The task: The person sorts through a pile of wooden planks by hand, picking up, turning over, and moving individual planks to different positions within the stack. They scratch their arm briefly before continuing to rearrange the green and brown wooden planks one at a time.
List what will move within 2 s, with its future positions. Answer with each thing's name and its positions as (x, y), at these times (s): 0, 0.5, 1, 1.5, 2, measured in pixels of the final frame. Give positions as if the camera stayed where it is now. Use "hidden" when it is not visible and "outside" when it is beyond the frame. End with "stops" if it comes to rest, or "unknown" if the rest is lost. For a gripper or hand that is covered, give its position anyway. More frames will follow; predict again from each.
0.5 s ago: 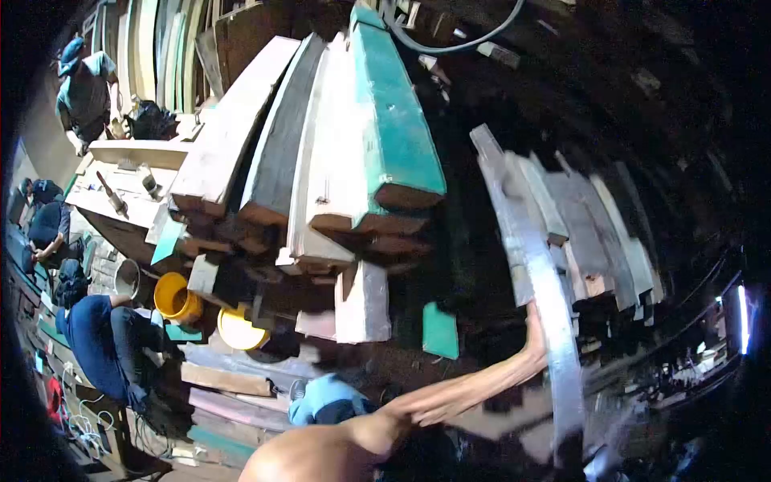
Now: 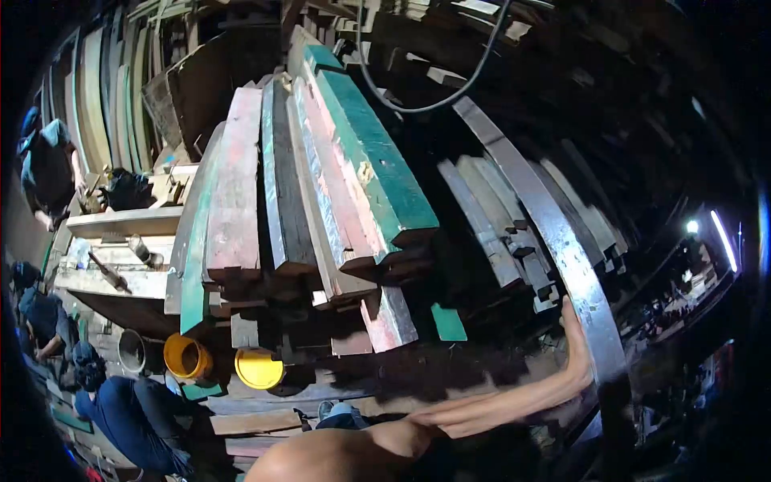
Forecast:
long gray-brown wooden plank: hidden (543, 335) (448, 289) (411, 184) (385, 156)

